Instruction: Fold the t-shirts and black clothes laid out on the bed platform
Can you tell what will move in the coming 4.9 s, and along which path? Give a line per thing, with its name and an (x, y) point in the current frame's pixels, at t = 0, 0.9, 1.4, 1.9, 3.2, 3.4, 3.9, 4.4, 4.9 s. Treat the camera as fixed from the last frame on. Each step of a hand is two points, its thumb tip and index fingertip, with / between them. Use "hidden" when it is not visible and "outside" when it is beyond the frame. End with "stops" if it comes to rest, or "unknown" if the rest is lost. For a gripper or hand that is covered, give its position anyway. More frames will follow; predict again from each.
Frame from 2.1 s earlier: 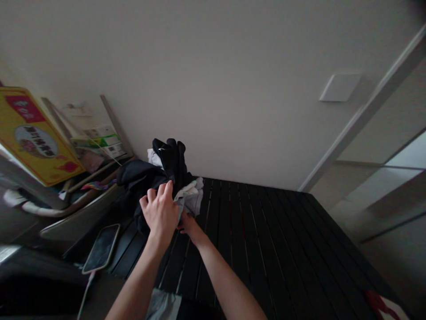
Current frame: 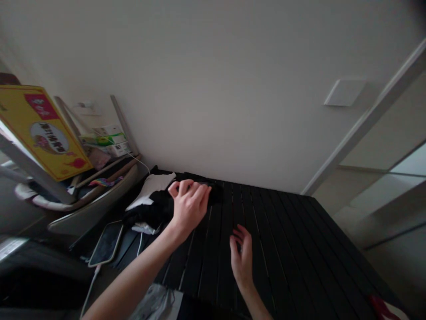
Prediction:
black t-shirt: (190, 192) (227, 237) (252, 243) (251, 242) (249, 250) (249, 252) (246, 257) (232, 264) (253, 270)
left hand: (206, 189)/(205, 192) (229, 253)/(229, 247) (233, 255)/(234, 238) (255, 287)/(268, 251) outside/(285, 308) outside (219, 253)/(226, 246) outside (233, 252)/(231, 234)
right hand: (234, 238)/(239, 227) (256, 256)/(255, 248) (300, 262)/(300, 254) (287, 259)/(279, 255) (273, 255)/(283, 249) (269, 281)/(268, 267) (250, 304)/(252, 270) (247, 240)/(239, 243) (274, 223)/(274, 216)

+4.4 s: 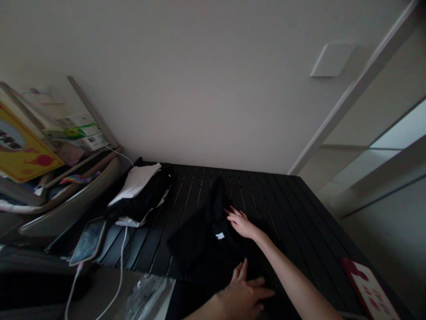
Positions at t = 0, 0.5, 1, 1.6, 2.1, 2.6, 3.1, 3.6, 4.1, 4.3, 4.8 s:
black t-shirt: (216, 249) (237, 252) (240, 247) (235, 212) (232, 220) (239, 224) (237, 215) (236, 207) (240, 218) (240, 230) (247, 243)
left hand: (266, 315)/(276, 298) (218, 236)/(217, 220) (215, 208)/(214, 199) (219, 180)/(219, 166) (205, 205)/(207, 197) (201, 205)/(201, 202) (204, 184)/(192, 181) (211, 182)/(208, 176) (206, 224)/(205, 231) (193, 235)/(191, 228) (190, 248)/(194, 245)
right hand: (233, 224)/(225, 227) (258, 205)/(258, 199) (262, 219)/(258, 214) (249, 174)/(254, 163) (257, 211)/(259, 199) (282, 206)/(284, 204) (266, 191)/(280, 192) (262, 186)/(269, 178) (267, 241)/(268, 225) (284, 246)/(283, 232) (214, 290)/(217, 263)

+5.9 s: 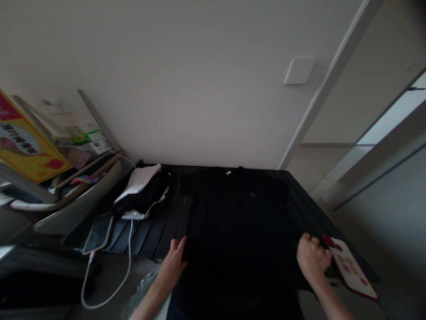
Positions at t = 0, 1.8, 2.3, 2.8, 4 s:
black t-shirt: (240, 231) (247, 223) (254, 221) (253, 221) (234, 205)
left hand: (181, 263)/(186, 237) (194, 183)/(187, 181) (231, 170)/(232, 162) (236, 198)/(231, 188) (228, 198)/(224, 189)
right hand: (309, 242)/(308, 243) (230, 267)/(220, 247) (231, 264)/(225, 250) (241, 262)/(233, 249) (227, 181)/(228, 177)

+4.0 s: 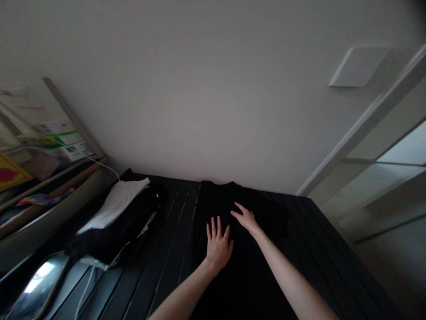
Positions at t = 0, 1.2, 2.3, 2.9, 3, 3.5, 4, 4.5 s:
black t-shirt: (243, 253) (237, 265) (245, 316) (248, 279) (247, 270) (229, 251) (216, 258) (219, 278)
left hand: (234, 241)/(230, 225) outside/(217, 310) outside (230, 306)/(230, 277) (229, 305)/(230, 277) (221, 296)/(223, 270) (220, 294)/(214, 268) (220, 306)/(216, 278)
right hand: (234, 212)/(235, 204) (220, 280)/(225, 276) outside (273, 244)/(290, 235) (273, 231)/(286, 226) (244, 204)/(253, 192) (214, 231)/(213, 212) outside/(248, 307)

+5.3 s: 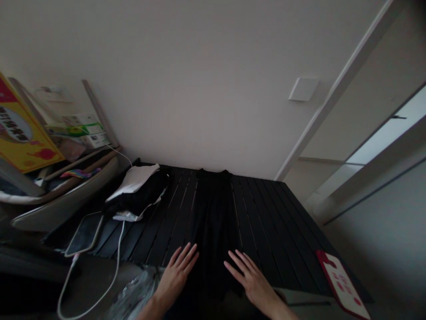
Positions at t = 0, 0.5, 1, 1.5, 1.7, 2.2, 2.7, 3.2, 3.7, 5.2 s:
black t-shirt: (214, 231) (215, 240) (219, 241) (217, 234) (218, 234) (219, 214) (214, 222) (220, 243) (229, 251) (279, 207)
left hand: (178, 269)/(201, 255) (174, 279)/(203, 268) (194, 298)/(209, 303) (205, 232)/(200, 222) (208, 235)/(200, 223) (211, 194)/(199, 180) (206, 207)/(202, 196) (204, 237)/(202, 223) (212, 259)/(206, 239) (136, 187)/(138, 188)
right hand: (251, 283)/(225, 266) outside/(235, 303) outside (236, 223)/(239, 216) (236, 230)/(236, 227) (229, 184)/(235, 175) (219, 207)/(222, 198) (231, 241)/(239, 229) (247, 251)/(243, 240) (254, 223)/(258, 213)

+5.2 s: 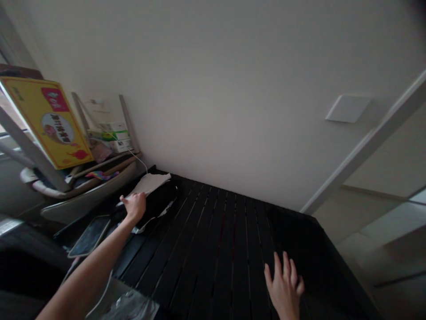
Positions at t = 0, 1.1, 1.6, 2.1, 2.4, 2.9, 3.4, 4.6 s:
white t-shirt: (148, 186) (200, 281) (207, 292) (206, 287) (202, 289) (213, 304) (214, 284) (218, 282)
left hand: (144, 196)/(146, 197) outside/(222, 287) (216, 319)/(221, 291) (160, 235)/(150, 223) (207, 280)/(219, 260) (232, 273)/(233, 270) (202, 238)/(201, 234) (205, 255)/(211, 243)
right hand: (269, 268)/(275, 255) (238, 302)/(233, 276) (239, 292)/(231, 281) outside/(252, 297) (238, 316)/(232, 308) (258, 276)/(268, 253) (264, 277)/(259, 269) (259, 282)/(251, 257)

